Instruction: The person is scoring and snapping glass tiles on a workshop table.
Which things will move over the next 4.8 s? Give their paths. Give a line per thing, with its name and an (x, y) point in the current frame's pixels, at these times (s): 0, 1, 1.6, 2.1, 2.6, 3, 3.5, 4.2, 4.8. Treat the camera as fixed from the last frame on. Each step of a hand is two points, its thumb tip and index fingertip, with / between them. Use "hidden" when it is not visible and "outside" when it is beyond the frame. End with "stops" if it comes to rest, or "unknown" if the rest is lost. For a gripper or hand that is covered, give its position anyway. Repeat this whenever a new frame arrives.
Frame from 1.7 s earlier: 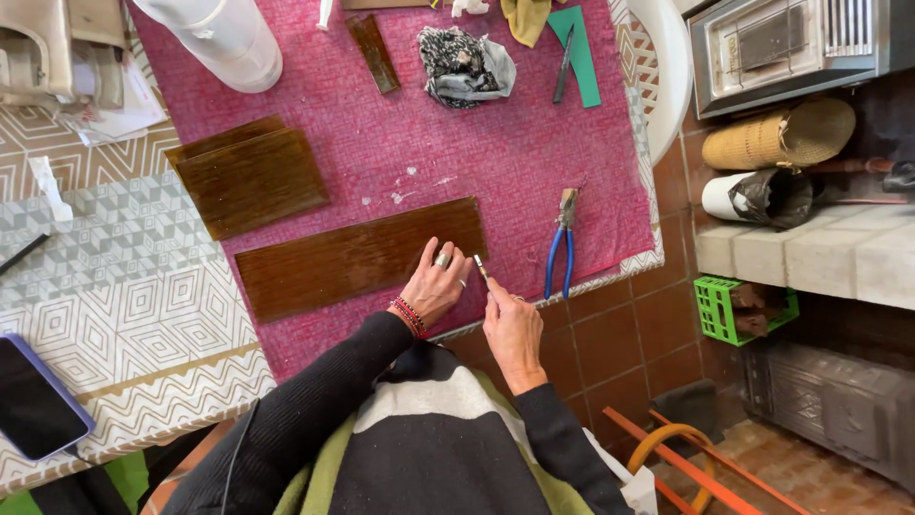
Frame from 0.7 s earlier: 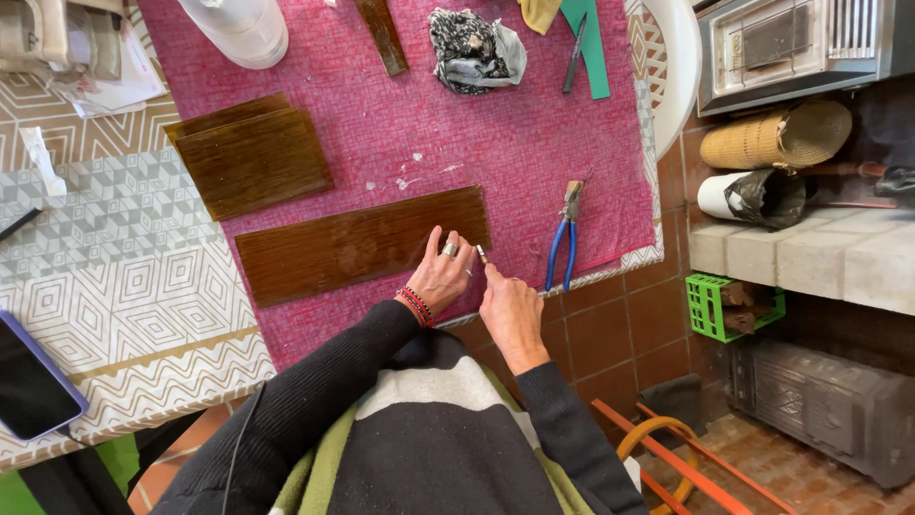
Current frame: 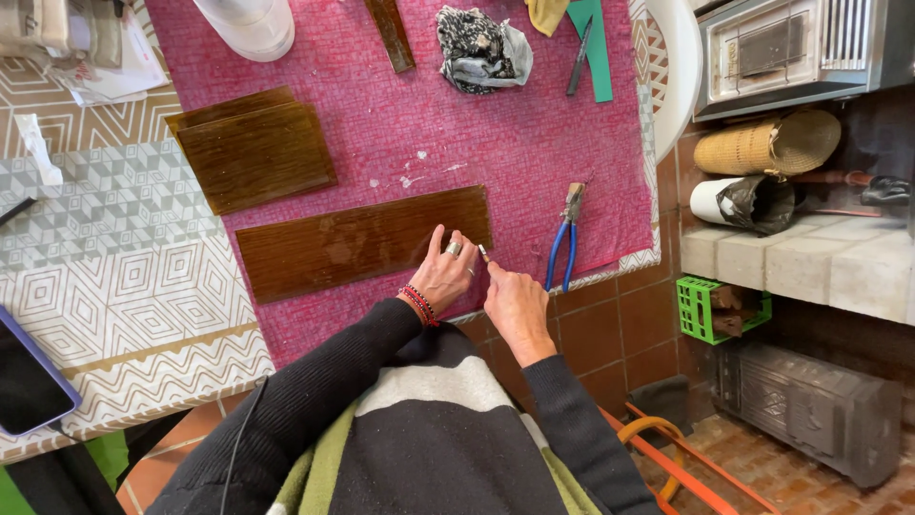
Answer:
pen-style glass cutter: (488, 260) (486, 258) (487, 254) (485, 249) (486, 244) (484, 239) (482, 234) (480, 225) (476, 212)
right hand: (494, 278)/(491, 263) (493, 275)/(490, 259) (492, 272)/(489, 258) (491, 266)/(488, 254) (491, 259)/(486, 248) (488, 252)/(485, 242) (487, 246)/(483, 236) (485, 238)/(481, 229) (483, 225)/(480, 216)

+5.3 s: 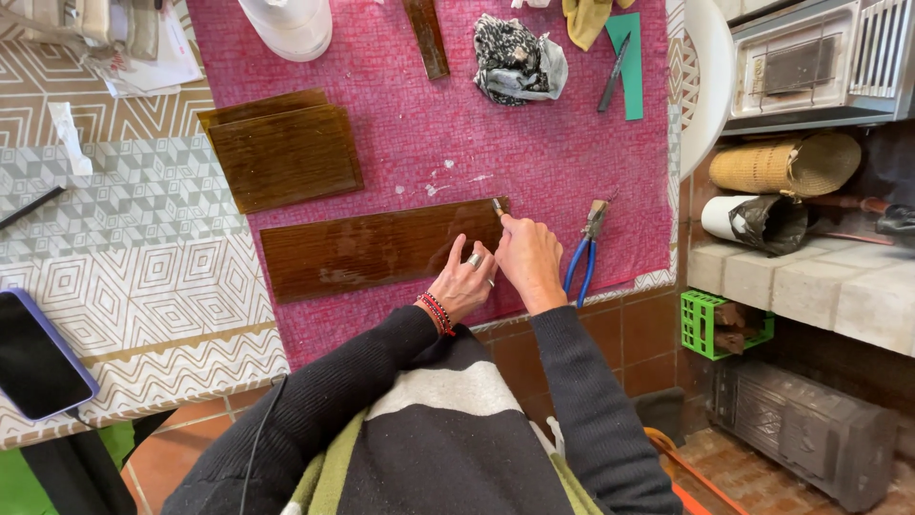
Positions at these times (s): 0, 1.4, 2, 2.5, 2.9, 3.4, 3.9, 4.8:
pen-style glass cutter: (502, 215) (538, 166) stops
blue-handled pliers: (589, 246) (591, 243) (554, 288) (509, 317) (508, 303) (508, 300) (507, 297) (503, 294)
left hand: (487, 278)/(492, 254) (457, 272)/(474, 207) (456, 276)/(470, 206) (460, 289)/(470, 215) stops
right hand: (507, 227)/(503, 215) (564, 271)/(591, 261) (544, 318)/(527, 330) (501, 350)/(492, 368) (498, 338)/(491, 353) (495, 336)/(486, 345) (496, 334)/(489, 338) (487, 343)/(496, 341)

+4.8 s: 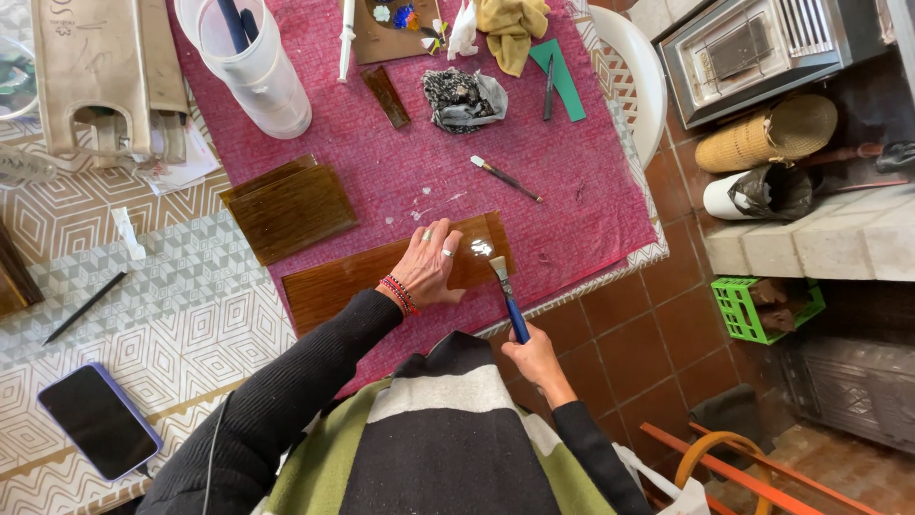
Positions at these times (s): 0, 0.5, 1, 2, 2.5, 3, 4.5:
blue-handled pliers: (509, 298) (505, 292) (545, 274) (548, 221) stops
small amber glass strip: hidden (495, 248) (507, 239) (512, 241) (497, 170) (402, 108) (382, 101)
left hand: (461, 296)/(456, 232) (457, 293)/(455, 234) (454, 275)/(445, 224) (417, 299)/(394, 244) (416, 300)/(397, 242) (408, 306)/(398, 248) (403, 296)/(403, 231)
right hand: (506, 346)/(514, 344) (519, 339)/(512, 300) (549, 315)/(548, 278) (522, 257)/(533, 243) (508, 192)/(506, 180) (423, 134)/(424, 113) (464, 271)/(488, 242)

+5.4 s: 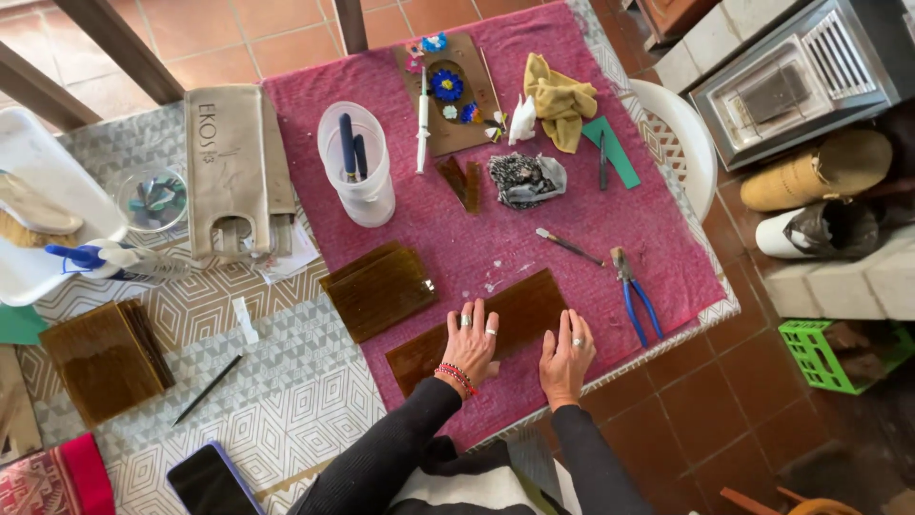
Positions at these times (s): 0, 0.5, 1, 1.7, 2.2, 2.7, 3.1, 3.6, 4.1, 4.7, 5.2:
long amber glass sheet: (479, 332) (479, 332) (479, 332) (479, 332) (479, 332) (491, 318) (492, 324) (494, 352) (507, 353) (499, 343) (499, 340)
yellow cloth: (559, 102) (559, 102) (559, 102) (559, 102) (570, 91) (571, 79) (645, 157) (541, 269) (447, 414) (462, 433) (526, 329)
left hand: (496, 368)/(491, 314) (497, 370)/(496, 318) (499, 369)/(498, 320) (496, 358)/(495, 309) (503, 326)/(507, 310) (513, 318)/(507, 315) (526, 352)/(507, 308) (484, 419)/(437, 380) (481, 438)/(415, 417) (477, 443)/(424, 411) (471, 450)/(423, 424)
right hand: (549, 329)/(566, 309) (556, 340)/(570, 317) (552, 341)/(572, 318) (560, 289)/(576, 262) (560, 120)/(577, 102) (584, 56)/(583, 53) (690, 116)/(656, 116) (529, 285)/(539, 266) (457, 416)/(448, 411) (475, 431)/(476, 428) (525, 337)/(531, 332)

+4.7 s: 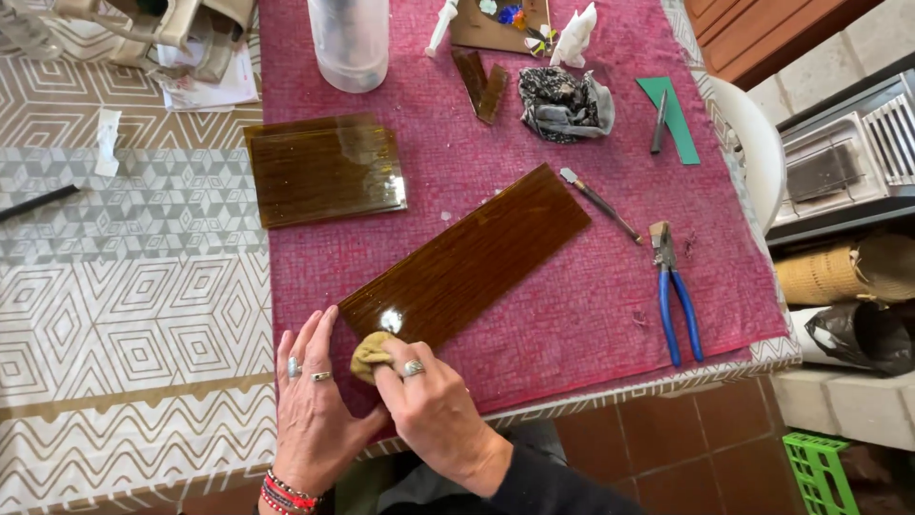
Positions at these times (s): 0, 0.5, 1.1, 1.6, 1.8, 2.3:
yellow cloth: (375, 356) (513, 244) (541, 196) (509, 212) (558, 191) (479, 252)
left hand: (393, 394)/(323, 306) (379, 401)/(314, 321) (326, 403)/(270, 329) (313, 401)/(255, 328) (325, 402)/(270, 332) (368, 386)/(293, 330)
right hand: (396, 363)/(398, 358) (506, 254)/(516, 249) (535, 185)/(544, 176) (502, 212)/(516, 204) (552, 187)/(565, 176) (468, 251)/(476, 245)

